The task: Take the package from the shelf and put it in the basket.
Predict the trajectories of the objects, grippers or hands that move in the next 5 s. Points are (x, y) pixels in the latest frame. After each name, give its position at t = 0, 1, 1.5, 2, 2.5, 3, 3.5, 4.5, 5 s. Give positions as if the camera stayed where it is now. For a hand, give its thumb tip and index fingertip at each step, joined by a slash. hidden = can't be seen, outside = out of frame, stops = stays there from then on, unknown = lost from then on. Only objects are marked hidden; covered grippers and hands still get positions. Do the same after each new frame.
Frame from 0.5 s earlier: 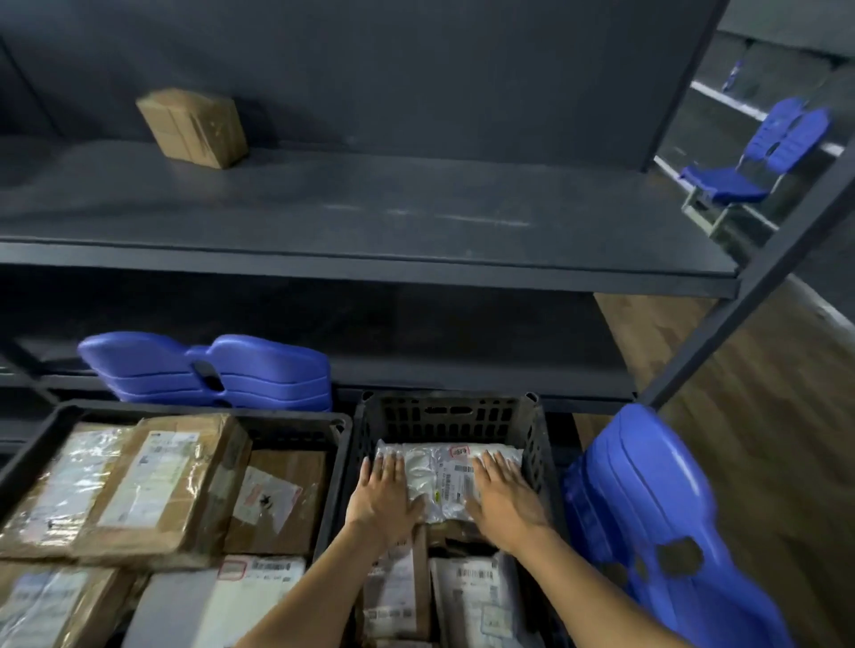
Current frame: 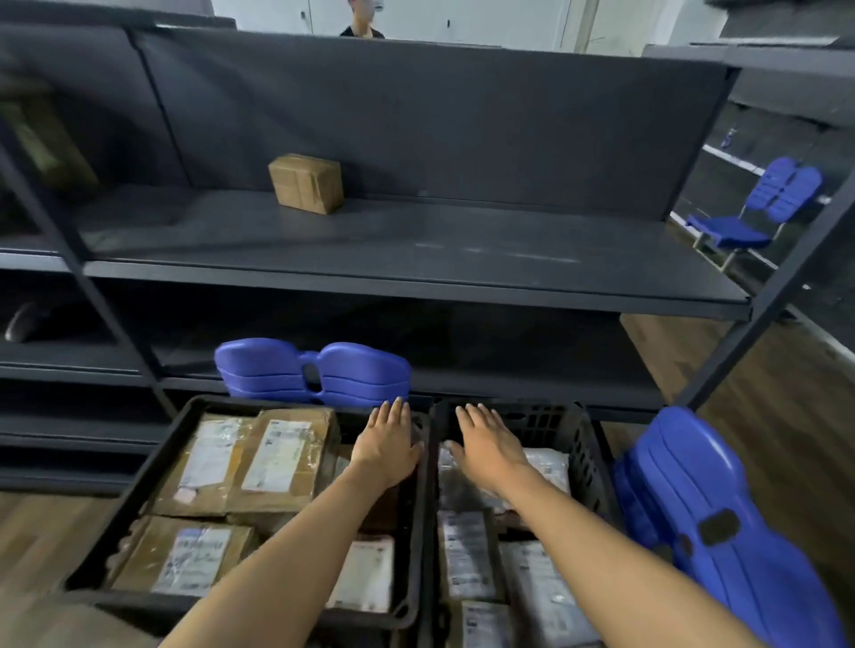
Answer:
small brown cardboard box: (306, 183) (306, 183) (306, 183) (307, 182) (301, 181) (280, 206) (235, 278) (196, 463) (201, 480)
left hand: (420, 436)/(403, 395) (231, 243)/(220, 214) (257, 194)/(245, 179) (284, 160)/(273, 174) (282, 165)/(271, 177) (253, 191)/(251, 198) (195, 272)/(196, 266) (121, 425)/(165, 457) (159, 432)/(120, 477)
right hand: (448, 435)/(461, 399) (287, 228)/(314, 205) (304, 189)/(330, 178) (316, 160)/(340, 182) (309, 167)/(322, 180) (294, 199)/(309, 199) (246, 277)/(279, 260) (210, 500)/(238, 429) (250, 441)/(280, 416)

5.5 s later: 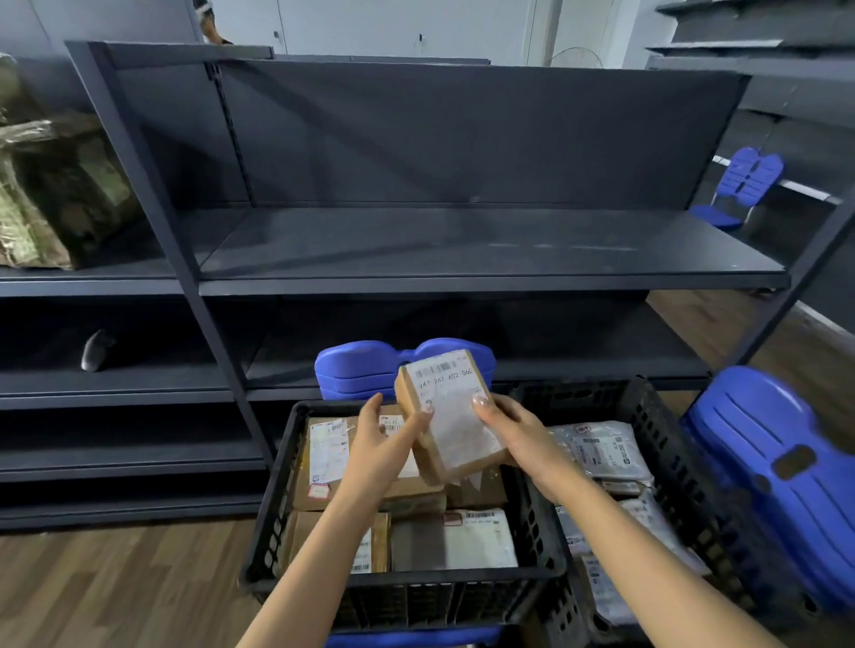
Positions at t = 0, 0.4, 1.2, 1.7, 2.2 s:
small brown cardboard box: (452, 414) (460, 405) (494, 430) (495, 432) (478, 434)
left hand: (427, 409)/(383, 389) (450, 423)/(426, 403) (474, 450)/(455, 434) (478, 458)/(462, 448) (468, 474)/(470, 456)
right hand: (473, 399)/(466, 401) (493, 400)/(497, 392) (506, 452)/(514, 430) (508, 451)/(512, 438) (486, 455)/(494, 444)

